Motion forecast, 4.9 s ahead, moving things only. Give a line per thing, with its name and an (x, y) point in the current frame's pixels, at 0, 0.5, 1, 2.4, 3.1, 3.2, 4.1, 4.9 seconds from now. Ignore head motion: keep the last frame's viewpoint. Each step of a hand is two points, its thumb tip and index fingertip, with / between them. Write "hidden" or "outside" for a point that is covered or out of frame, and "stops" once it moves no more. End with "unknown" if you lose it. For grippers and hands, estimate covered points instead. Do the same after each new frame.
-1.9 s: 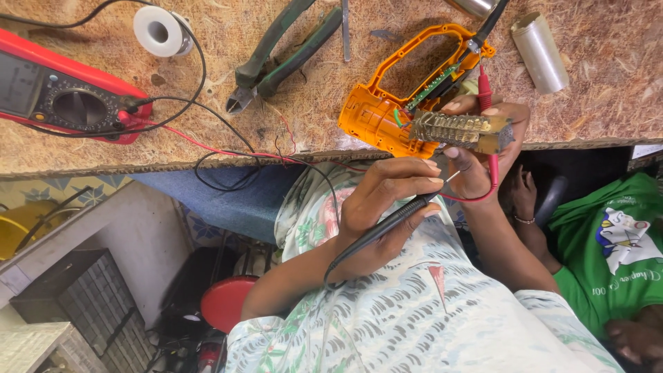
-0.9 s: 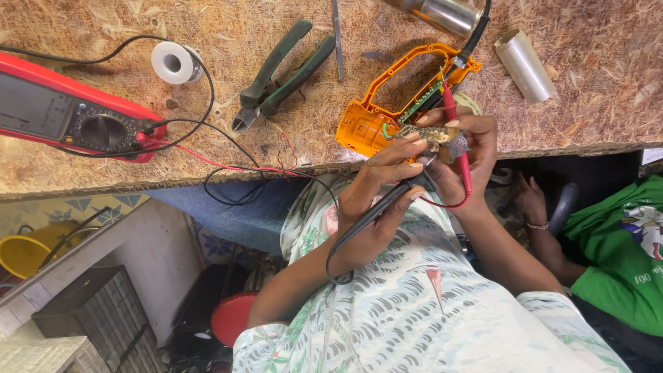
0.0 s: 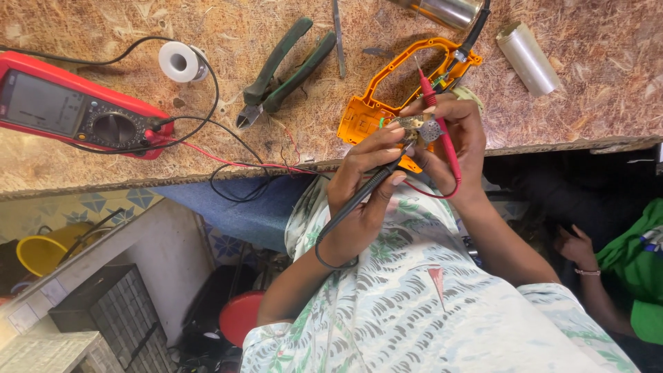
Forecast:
black multimeter probe: (365, 192) (358, 192) (316, 182) (271, 149) (267, 137) (270, 141) (273, 146) (274, 147)
red multimeter probe: (441, 126) (433, 130) (401, 134) (386, 165) stops
coiled heating element: (418, 130) (408, 135) (366, 133) (324, 113) (330, 101) (331, 105) stops
left hand: (403, 173)/(398, 153) (393, 171)/(388, 150) (342, 164)/(339, 153) (284, 137)/(284, 127) (286, 121)/(287, 110) (287, 126)/(287, 116) (290, 131)/(290, 122) (291, 130)/(290, 123)
right hand: (407, 146)/(435, 112) (396, 150)/(425, 122) (370, 151)/(383, 119) (363, 153)/(363, 149) (364, 150)/(363, 145) (365, 150)/(364, 145) (364, 152)/(364, 145) (369, 151)/(367, 146)

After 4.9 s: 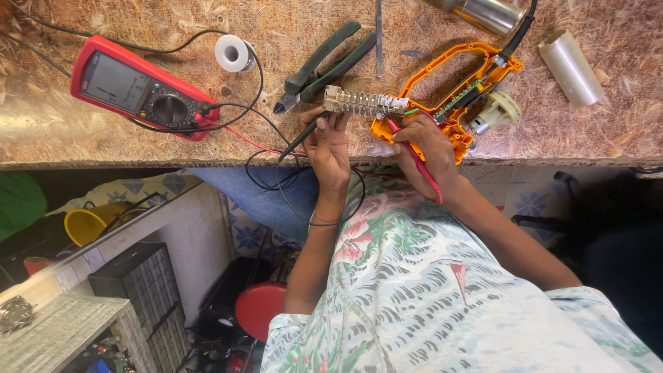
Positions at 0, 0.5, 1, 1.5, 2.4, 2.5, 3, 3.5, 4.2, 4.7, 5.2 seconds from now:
red multimeter probe: (412, 156) (412, 156) (414, 159) (412, 158) (410, 158) (410, 158) (412, 156) (414, 152) (417, 151) (421, 135) (426, 105)
right hand: (396, 144)/(394, 139) (395, 142)/(393, 137) (397, 146)/(395, 139) (396, 145)/(394, 139) (390, 145)/(390, 140) (390, 146)/(390, 140) (395, 141)/(392, 135) (398, 139)/(394, 133) (400, 137)/(396, 133) (403, 122)/(400, 118) (412, 84)/(404, 96)

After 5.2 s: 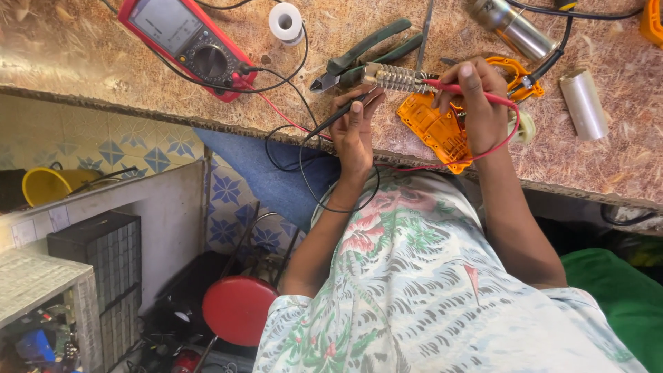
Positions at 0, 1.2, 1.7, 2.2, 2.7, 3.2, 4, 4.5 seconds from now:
red multimeter probe: (468, 92) (473, 93) (472, 93) (472, 103) (465, 111) (461, 109) stops
right hand: (463, 66)/(445, 83) (468, 66)/(446, 87) (466, 65)/(446, 86) (466, 77)/(450, 90) (454, 87)/(439, 96) (450, 86)/(436, 97) stops

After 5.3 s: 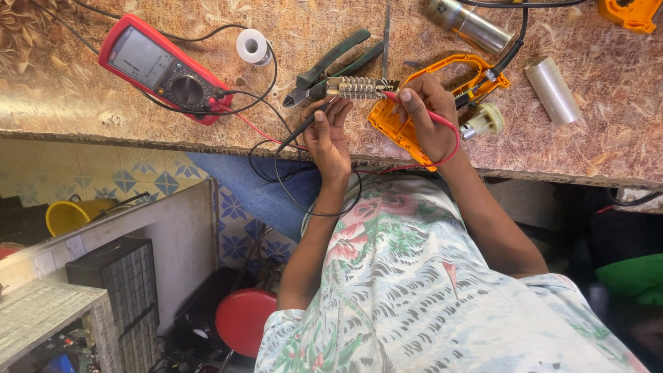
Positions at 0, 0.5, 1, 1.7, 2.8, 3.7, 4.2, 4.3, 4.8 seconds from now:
black multimeter probe: (302, 127) (303, 128) (302, 127) (305, 127) (362, 136) (353, 129) (356, 129) stops
red multimeter probe: (420, 109) (419, 109) (419, 110) (418, 102) (414, 93) (432, 101) (429, 97) stops
left hand: (319, 113)/(323, 103) (320, 113)/(324, 103) (319, 112)/(323, 103) (324, 115)/(326, 105) (387, 119)/(385, 107) (378, 111)/(376, 99) stops
right hand: (405, 89)/(399, 100) (403, 90)/(397, 101) (401, 90)/(396, 101) (402, 95)/(394, 80) (390, 87)/(391, 78) (417, 79)/(422, 100) (412, 76)/(421, 96) (414, 71)/(421, 95) (414, 70)/(423, 94)

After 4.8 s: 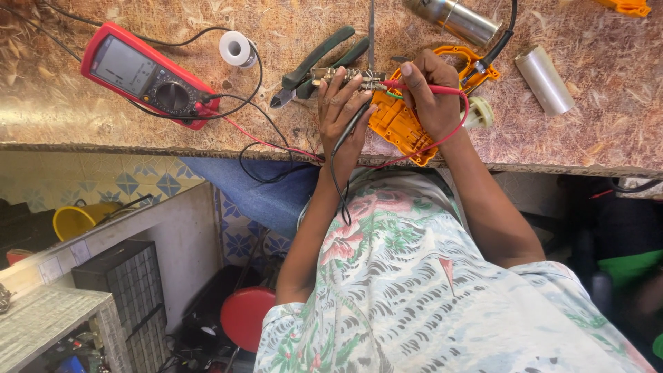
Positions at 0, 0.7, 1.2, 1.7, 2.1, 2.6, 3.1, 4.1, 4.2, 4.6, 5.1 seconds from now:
black multimeter probe: (351, 125) (352, 130) (354, 129) (353, 128) (353, 128) (353, 127) (353, 127) (349, 126) (349, 126) (349, 126) (313, 136)
red multimeter probe: (423, 88) (423, 89) (425, 89) (425, 88) (425, 87) (426, 87) (425, 92) (406, 94) stops
left hand: (373, 105)/(372, 95) (375, 106)/(373, 95) (375, 106)/(375, 96) (374, 104)/(375, 93) (374, 104)/(375, 93) (374, 105)/(375, 92) (373, 105)/(374, 93) (371, 105)/(372, 92) (370, 104)/(373, 93) (371, 105)/(373, 92) (335, 116)/(332, 103)
right hand: (405, 64)/(415, 88) (404, 66)/(414, 91) (407, 66)/(414, 90) (406, 64)/(417, 91) (406, 65)/(416, 89) (408, 64)/(421, 88) (413, 75)/(408, 55) (378, 80)/(384, 87) stops

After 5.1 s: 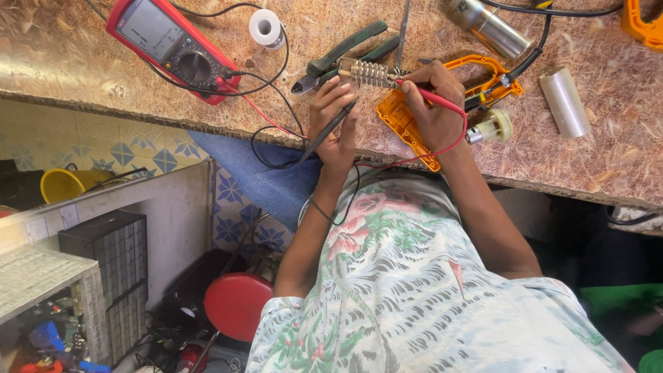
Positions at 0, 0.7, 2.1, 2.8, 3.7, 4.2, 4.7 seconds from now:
black multimeter probe: (329, 127) (312, 116) (322, 114) stops
left hand: (355, 111)/(354, 97) (338, 99)/(333, 89) (342, 98)/(341, 87) stops

